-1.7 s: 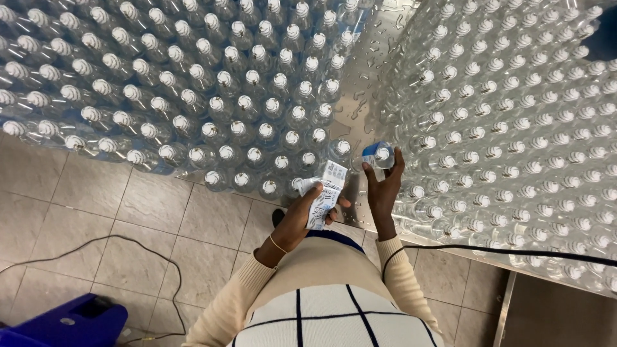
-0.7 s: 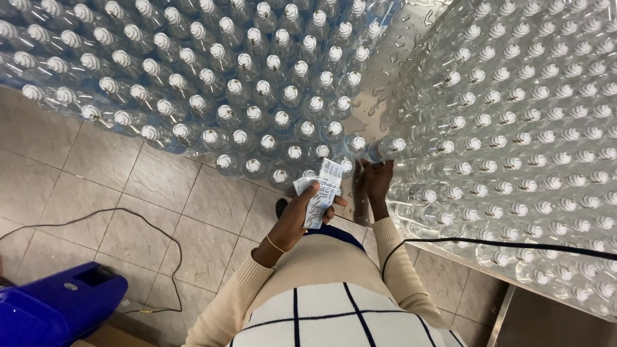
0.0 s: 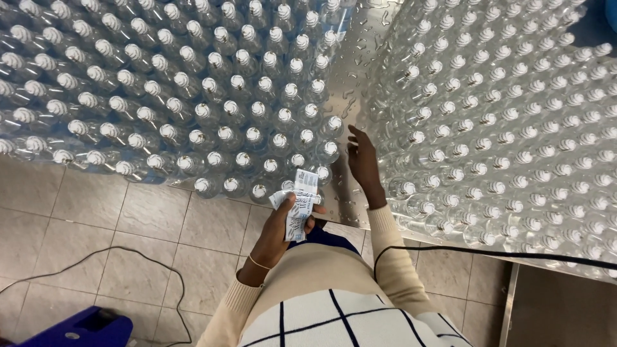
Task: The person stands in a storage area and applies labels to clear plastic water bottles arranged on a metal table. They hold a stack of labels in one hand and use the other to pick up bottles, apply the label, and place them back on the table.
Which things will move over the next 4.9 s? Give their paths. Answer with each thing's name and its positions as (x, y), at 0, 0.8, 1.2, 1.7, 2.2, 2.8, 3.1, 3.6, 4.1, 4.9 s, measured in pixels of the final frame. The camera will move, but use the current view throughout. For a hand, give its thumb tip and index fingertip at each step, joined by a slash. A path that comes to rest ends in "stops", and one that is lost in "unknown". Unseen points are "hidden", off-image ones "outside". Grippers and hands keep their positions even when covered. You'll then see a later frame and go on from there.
stack of printed labels: (300, 204) (320, 205) (325, 207) (322, 210) (314, 208) (311, 208) (304, 210) (300, 214) (296, 211) (289, 208)
clear white-capped water bottle: hidden (366, 156) (361, 158) (361, 158) (361, 158) (360, 157) (357, 160) (360, 155) (360, 129) (332, 104)
blue and white label sleeve: hidden hidden hidden (336, 194) (361, 161) (358, 159) (351, 163) (352, 161) (353, 135) hidden
left hand: (292, 195)/(317, 204) (317, 194)/(337, 208) (324, 195)/(343, 212) (322, 191)/(343, 211) (310, 187)/(332, 206) (306, 188)/(328, 207) (296, 191)/(321, 211) (293, 194)/(317, 212) (289, 192)/(315, 205) (278, 190)/(309, 194)
right hand: (351, 144)/(349, 127) (361, 155)/(371, 149) (342, 190)/(342, 169) (348, 183)/(345, 170) (376, 152)/(375, 139) (351, 168)/(376, 150) (342, 171)/(368, 154) (342, 166)/(363, 151) (345, 144)/(361, 130) (384, 164)/(388, 150)

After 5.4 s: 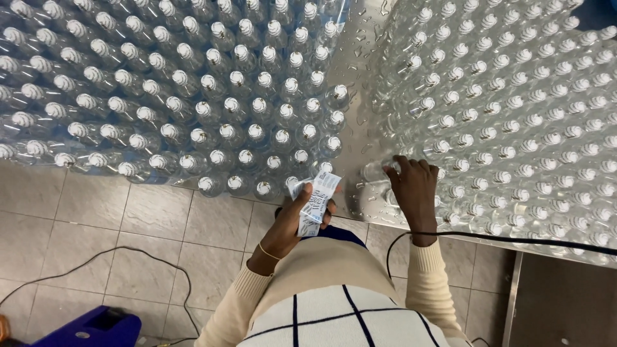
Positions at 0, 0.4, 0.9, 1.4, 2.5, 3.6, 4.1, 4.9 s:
stack of printed labels: (316, 203) (330, 199) (328, 200) (320, 201) (312, 204) (298, 204) (290, 206) (321, 198)
clear white-capped water bottle: (380, 171) (376, 148) (376, 151) (376, 151) (372, 150) (342, 75) (337, 73) (337, 73)
clear white-capped water bottle: hidden hidden hidden hidden hidden hidden (401, 50) (358, 158)
blue and white label sleeve: hidden hidden (359, 176) (374, 151) (361, 155) hidden hidden hidden
left hand: (308, 180)/(337, 200) (329, 179)/(350, 198) (329, 172)/(351, 196) (320, 178)/(345, 185) (306, 183)/(333, 185) (288, 184)/(316, 183) (280, 189)/(309, 183) (319, 183)/(343, 183)
right hand: (384, 168)/(392, 160) (364, 157)/(376, 137) (365, 170)/(369, 156) (389, 149)/(386, 137) (350, 163)/(375, 148) (344, 84)/(341, 77) (394, 62)/(407, 54) (358, 154)/(364, 139)

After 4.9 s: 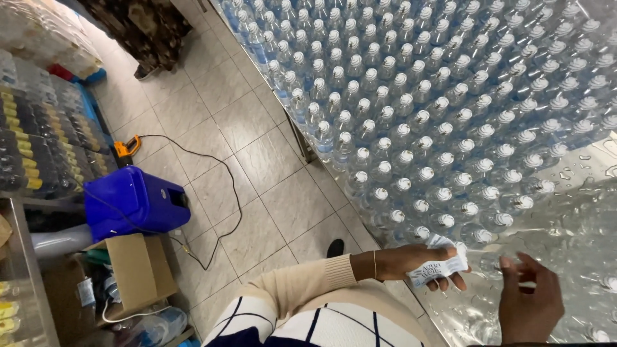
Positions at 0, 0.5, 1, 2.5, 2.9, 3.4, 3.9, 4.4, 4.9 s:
stack of printed labels: (439, 264) (442, 269) (448, 285) (426, 252) (419, 252) (413, 247) (395, 233) (393, 234) (405, 240)
clear white-capped water bottle: (494, 264) (492, 263) (492, 263) (483, 262) (482, 260) (502, 252) (547, 217) (552, 174) (566, 175)
blue and white label sleeve: hidden hidden (468, 289) (467, 262) (465, 257) (484, 251) (523, 218) hidden hidden
left hand: (452, 251)/(468, 271) (466, 258)/(471, 281) (471, 273)/(474, 299) (439, 231)/(452, 260) (435, 233)/(449, 255) (426, 225)/(439, 250) (400, 214)/(420, 230) (398, 214)/(417, 227) (412, 220)/(432, 235)
right hand: (498, 261)/(516, 255) (456, 272)/(474, 260) (481, 295)/(497, 288) (452, 257)/(480, 261) (448, 257)/(473, 261) (466, 246)/(491, 251) (505, 219)/(528, 223) (520, 199)/(543, 186) outside

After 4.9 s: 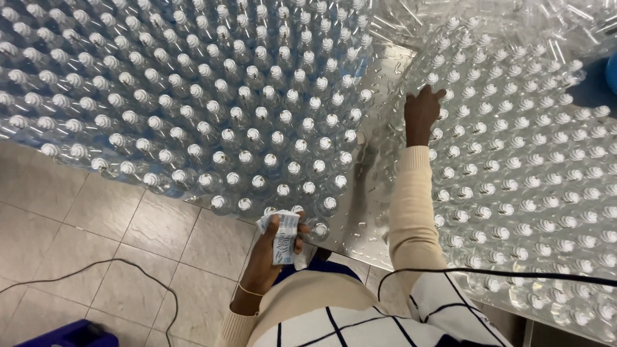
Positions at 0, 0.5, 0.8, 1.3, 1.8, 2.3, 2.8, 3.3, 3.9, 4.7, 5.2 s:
stack of printed labels: (283, 236) (315, 228) (328, 231) (335, 231) (339, 222) (328, 221) (322, 224) (310, 224) (288, 225) (288, 226) (317, 223)
clear white-capped water bottle: (413, 100) (376, 161) (371, 188) (373, 191) (373, 191) (372, 192) (369, 193) (369, 189) (384, 120) (365, 80) (365, 80)
blue and white label sleeve: hidden hidden hidden (342, 225) (374, 193) (370, 193) (366, 201) (363, 194) (376, 132) hidden hidden
left hand: (275, 217)/(303, 215) (313, 204)/(341, 215) (328, 205)/(353, 220) (341, 209)/(360, 224) (338, 206)/(357, 223) (327, 205)/(347, 221) (317, 207)/(339, 222) (303, 209)/(327, 222) (278, 215)/(306, 213) (277, 214)/(302, 210) (306, 209)/(332, 212)
right hand: (412, 93)/(424, 91) (376, 158)/(386, 154) (365, 187)/(377, 181) (352, 219)/(355, 207) (389, 184)/(387, 175) (377, 203)/(382, 185) (355, 204)/(385, 186) (351, 201)/(371, 189) (368, 138)/(380, 134) (377, 113)/(376, 97) (418, 155)/(426, 150)

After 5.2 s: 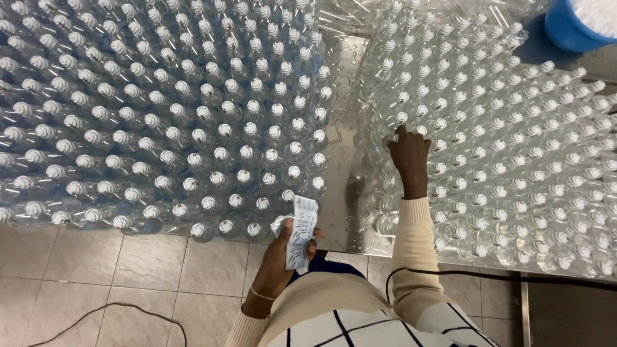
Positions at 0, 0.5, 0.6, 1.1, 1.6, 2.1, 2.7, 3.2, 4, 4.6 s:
stack of printed labels: (301, 232) (321, 233) (325, 235) (324, 244) (314, 234) (308, 238) (287, 245) (284, 245) (268, 246) (278, 237)
clear white-capped water bottle: (393, 141) (361, 179) (358, 180) (358, 180) (358, 180) (358, 178) (354, 174) (355, 164) (333, 63) (326, 58)
blue and white label sleeve: hidden hidden hidden (334, 227) (356, 172) (357, 180) (349, 178) (348, 170) hidden hidden
left hand: (287, 221)/(314, 218) (317, 217)/(341, 230) (321, 221)/(345, 236) (321, 223)/(344, 239) (307, 220)/(332, 233) (300, 224)/(324, 233) (278, 232)/(304, 240) (275, 232)/(303, 236) (255, 235)/(281, 227) (266, 227)/(291, 221)
right hand: (388, 142)/(395, 135) (353, 182)/(359, 171) (342, 203)/(343, 187) (346, 214)/(345, 201) (373, 170)/(372, 161) (349, 186)/(380, 166) (339, 187)/(361, 173) (338, 176)/(359, 160) (336, 93)/(340, 76) (377, 67)/(384, 65)

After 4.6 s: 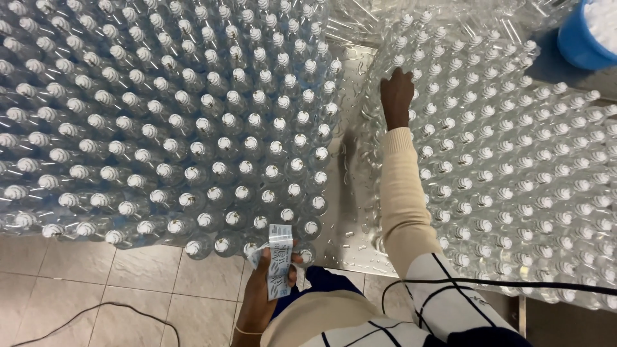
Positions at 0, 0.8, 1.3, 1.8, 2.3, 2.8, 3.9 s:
stack of printed labels: (279, 260) (325, 259) (328, 263) (317, 261) (314, 262) (302, 265) (282, 276)
clear white-capped water bottle: (388, 87) (364, 196) (360, 200) (360, 200) (361, 198) (357, 194) (361, 103)
blue and white label sleeve: hidden hidden (340, 247) (361, 196) (359, 196) (349, 197) (357, 111)
left hand: (267, 250)/(293, 242) (322, 242)/(345, 258) (328, 245)/(348, 259) (315, 241)/(339, 244) (313, 241)/(337, 247) (300, 246)/(324, 246) (277, 257)/(306, 253)
right hand: (386, 81)/(393, 79) (356, 197)/(364, 186) (352, 239)/(355, 217) (375, 193)/(373, 183) (355, 203)/(378, 185) (343, 207)/(363, 185) (345, 113)/(374, 101)

